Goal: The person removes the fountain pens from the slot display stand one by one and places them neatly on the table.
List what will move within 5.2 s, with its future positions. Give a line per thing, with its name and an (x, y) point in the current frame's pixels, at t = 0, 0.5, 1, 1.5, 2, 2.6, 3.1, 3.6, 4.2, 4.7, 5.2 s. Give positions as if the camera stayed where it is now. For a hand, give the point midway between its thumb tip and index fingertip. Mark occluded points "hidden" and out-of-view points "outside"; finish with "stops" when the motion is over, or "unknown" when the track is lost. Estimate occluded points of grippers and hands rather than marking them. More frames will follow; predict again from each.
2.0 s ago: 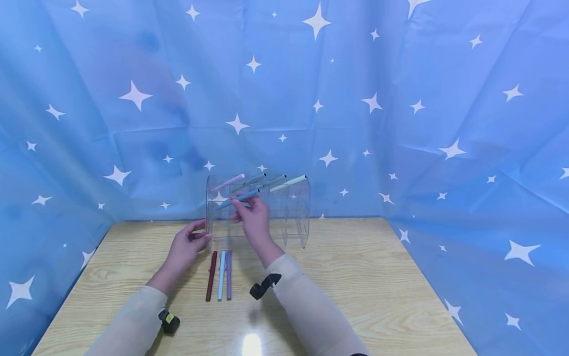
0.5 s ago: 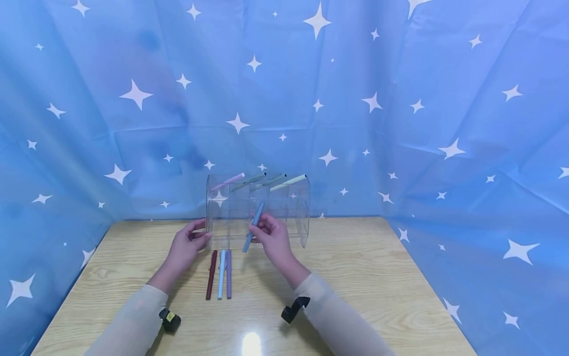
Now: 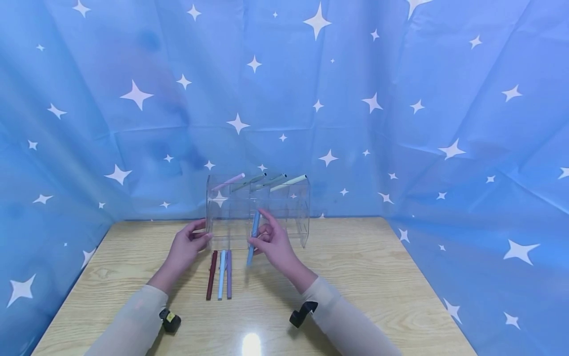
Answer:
blue fountain pen: (253, 238) (252, 248) (242, 267) (239, 275) stops
right hand: (260, 223) (257, 232) (245, 252) (241, 260) (240, 260) (241, 260) (258, 243) (298, 204) (303, 181) (291, 181) (288, 181)

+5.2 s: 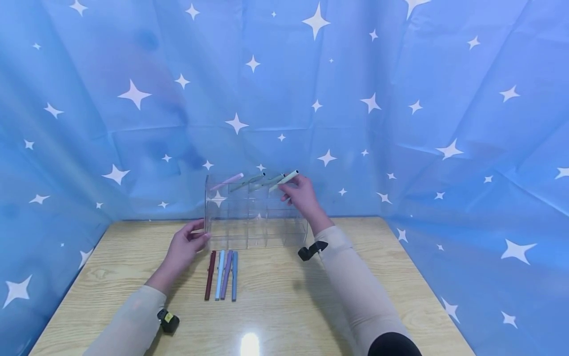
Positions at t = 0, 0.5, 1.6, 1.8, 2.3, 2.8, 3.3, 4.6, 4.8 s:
pale mint fountain pen: (284, 180) (289, 177) (308, 185) (306, 191) (298, 204) (288, 217) (283, 226) (257, 262) (253, 266)
right hand: (287, 181) (293, 178) (310, 184) (308, 189) (300, 200) (291, 213) (292, 213) (262, 249) (258, 253)

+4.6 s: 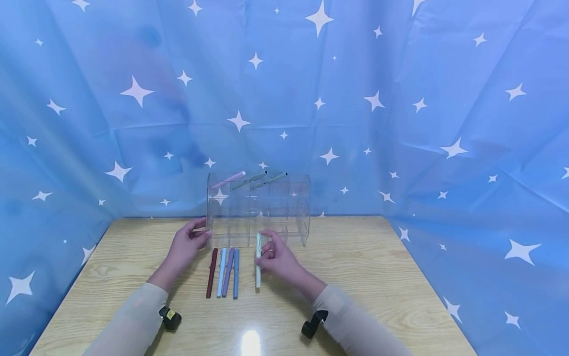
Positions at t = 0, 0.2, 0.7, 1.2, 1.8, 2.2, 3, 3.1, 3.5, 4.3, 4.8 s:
pale mint fountain pen: (259, 260) (255, 264) (250, 269) stops
right hand: (264, 247) (260, 251) (254, 257) (250, 260) (248, 260) (251, 259) (258, 244) (261, 235) (284, 194) (276, 178) (269, 180)

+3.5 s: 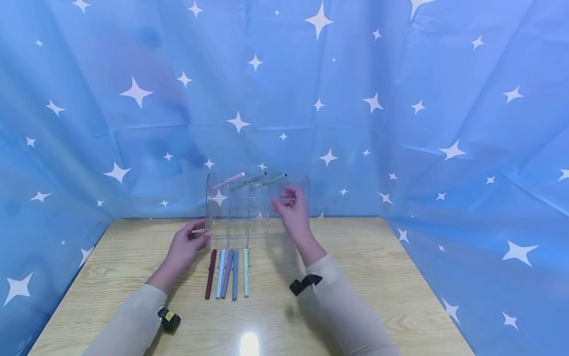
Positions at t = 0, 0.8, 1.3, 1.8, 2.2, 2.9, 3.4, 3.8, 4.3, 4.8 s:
teal fountain pen: (269, 182) (269, 181) (267, 180) (266, 179) (275, 179) (290, 176) (288, 184) (287, 190) (284, 199) (283, 209)
right hand: (284, 195) (275, 179) (268, 180) (268, 180) (275, 177) (292, 173) (290, 181) (289, 189) (295, 191) (294, 200)

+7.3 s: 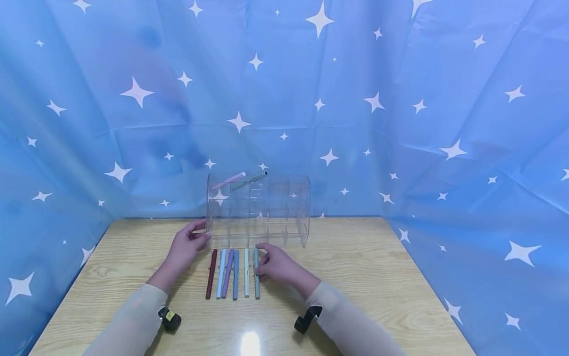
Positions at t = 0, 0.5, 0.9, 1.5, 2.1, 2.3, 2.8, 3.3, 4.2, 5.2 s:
teal fountain pen: (250, 181) (250, 181) (250, 181) (250, 181) (250, 181) (250, 181) (250, 181) (250, 181) (248, 180) (271, 172)
right hand: (262, 259) (261, 260) (261, 261) (266, 253) (276, 220) (279, 204) (274, 179) (267, 175) (249, 179) (276, 169)

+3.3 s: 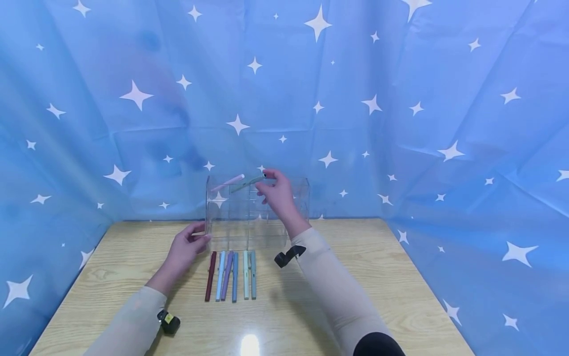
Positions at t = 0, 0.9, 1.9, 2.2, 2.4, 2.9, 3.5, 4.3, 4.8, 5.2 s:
teal fountain pen: (248, 183) (247, 182) (270, 174) (276, 181) (278, 188) (274, 204) (274, 221) (272, 241) (272, 251) (268, 261)
right hand: (266, 177) (248, 181) (275, 171) (283, 176) (284, 183) (280, 196) (284, 207) (280, 227) (279, 237) (275, 247)

